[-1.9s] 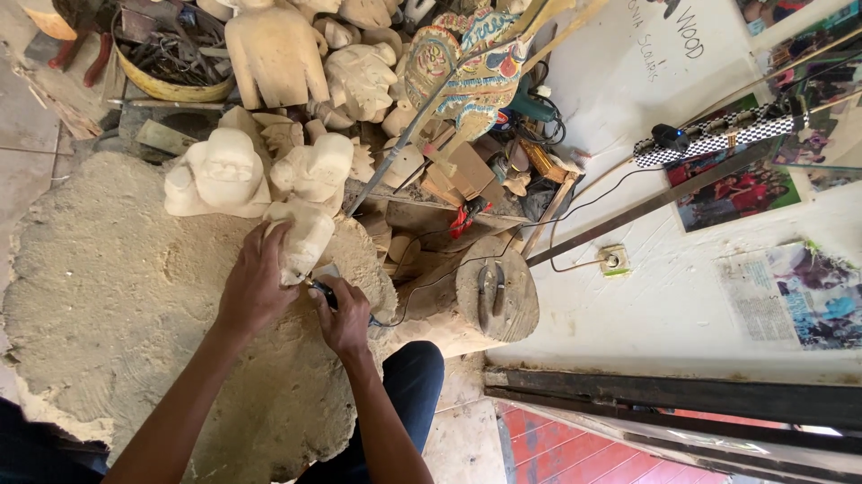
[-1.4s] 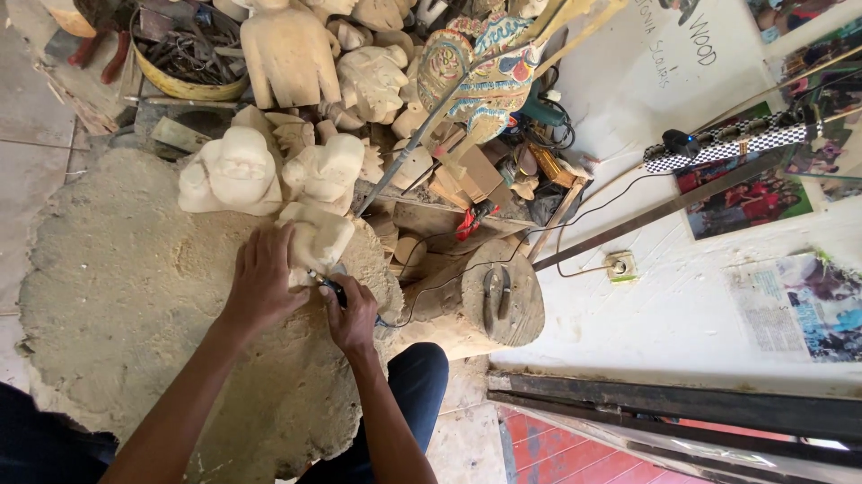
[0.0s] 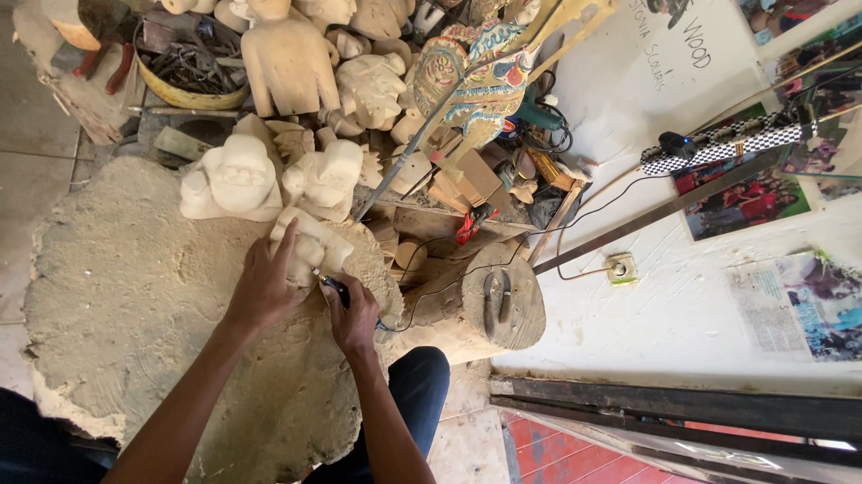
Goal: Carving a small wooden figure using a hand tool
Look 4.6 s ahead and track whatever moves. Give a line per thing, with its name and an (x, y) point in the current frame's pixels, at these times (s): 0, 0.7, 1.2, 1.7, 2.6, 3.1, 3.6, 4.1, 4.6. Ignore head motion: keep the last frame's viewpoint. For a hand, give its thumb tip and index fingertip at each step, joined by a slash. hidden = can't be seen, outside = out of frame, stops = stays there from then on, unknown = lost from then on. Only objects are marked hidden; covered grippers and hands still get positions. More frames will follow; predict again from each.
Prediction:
black corded rotary carving tool: (338, 289) (333, 290) (347, 279) (340, 269) (339, 273) (339, 275) (342, 278) stops
right hand: (322, 286)/(334, 278) (311, 287)/(326, 283) (332, 271)/(340, 271) (326, 261)/(331, 261) (324, 266)/(328, 266) (323, 266)/(326, 267) (328, 268)/(331, 271) stops

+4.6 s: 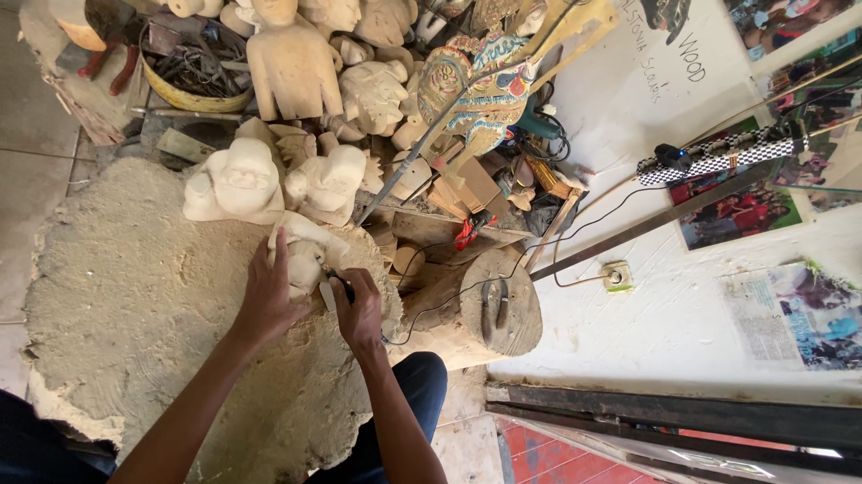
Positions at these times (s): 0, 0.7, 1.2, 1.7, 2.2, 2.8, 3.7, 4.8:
black corded rotary carving tool: (346, 286) (333, 300) (335, 308) (335, 311) (337, 306) (335, 303) (342, 298) (339, 296)
left hand: (311, 306)/(281, 230) (308, 306)/(279, 230) (307, 306)/(278, 229) (309, 319)/(283, 233) (307, 343)/(295, 248) (311, 317)/(300, 246) (309, 309)/(313, 244) (316, 311)/(316, 241)
right hand: (332, 277)/(337, 278) (321, 291)/(325, 290) (323, 300)/(327, 295) (321, 302)/(325, 298) (325, 300)/(329, 296) (321, 298)/(326, 293) (331, 293)/(336, 287) (325, 289)/(328, 283)

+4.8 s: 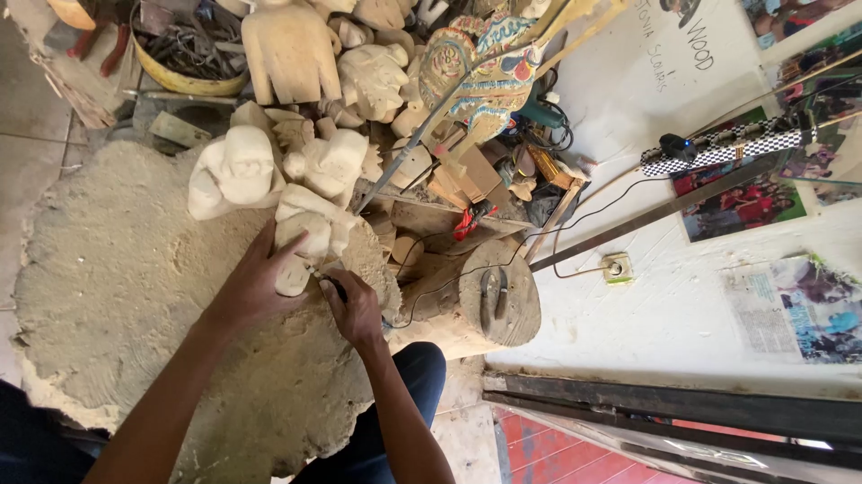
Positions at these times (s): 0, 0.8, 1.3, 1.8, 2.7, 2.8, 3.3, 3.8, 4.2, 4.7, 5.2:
left hand: (313, 301)/(313, 230) (305, 296)/(308, 232) (289, 245)/(290, 200) (299, 248)/(302, 209) (301, 249)/(300, 211) (300, 246)/(300, 209) (298, 249)/(297, 212) (297, 248)/(297, 210) (297, 248)/(294, 212) (297, 249)/(296, 230) (308, 309)/(300, 248)

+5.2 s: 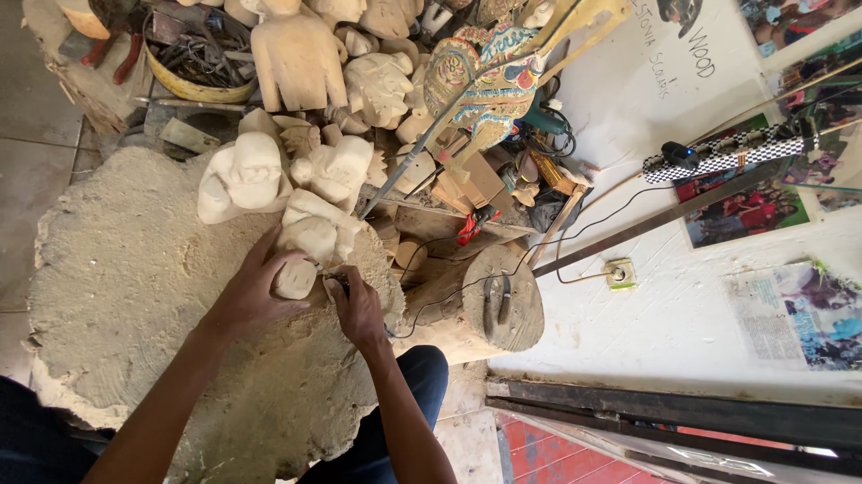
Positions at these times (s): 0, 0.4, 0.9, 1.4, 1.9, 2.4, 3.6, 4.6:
black corded rotary carving tool: (342, 284) (338, 289) (336, 300) (334, 303) (334, 303) (335, 304) (338, 304) (341, 289)
right hand: (331, 281)/(337, 279) (326, 288)/(333, 284) (320, 299)/(330, 292) (319, 298)/(324, 293) (318, 297)/(326, 299) (314, 297)/(323, 297) (320, 298)/(326, 298) (323, 284)/(334, 286)

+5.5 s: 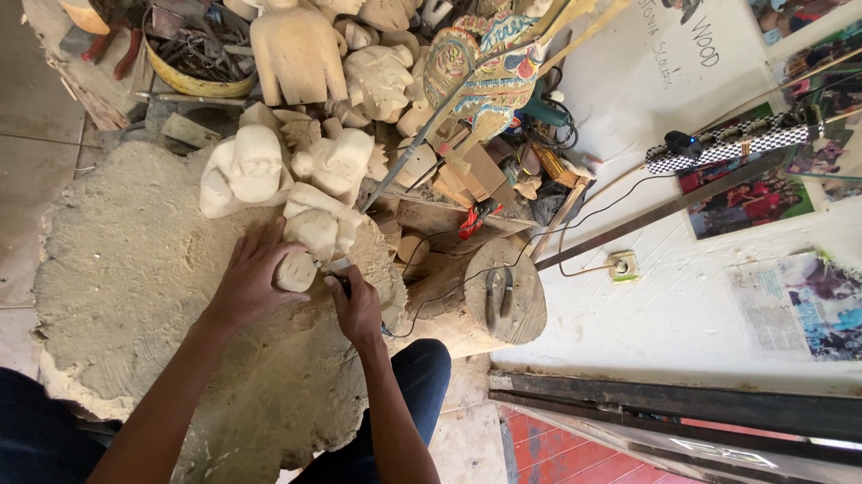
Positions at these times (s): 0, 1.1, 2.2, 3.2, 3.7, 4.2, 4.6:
small pale wooden figure: (314, 233) (313, 234) (313, 235) (314, 235) (315, 234) (323, 233) (331, 237)
left hand: (313, 302)/(305, 247) (308, 305)/(306, 244) (306, 302)/(306, 246) (307, 299)/(307, 243) (313, 304)/(309, 241) (326, 285)/(294, 211) (311, 288)/(315, 224)

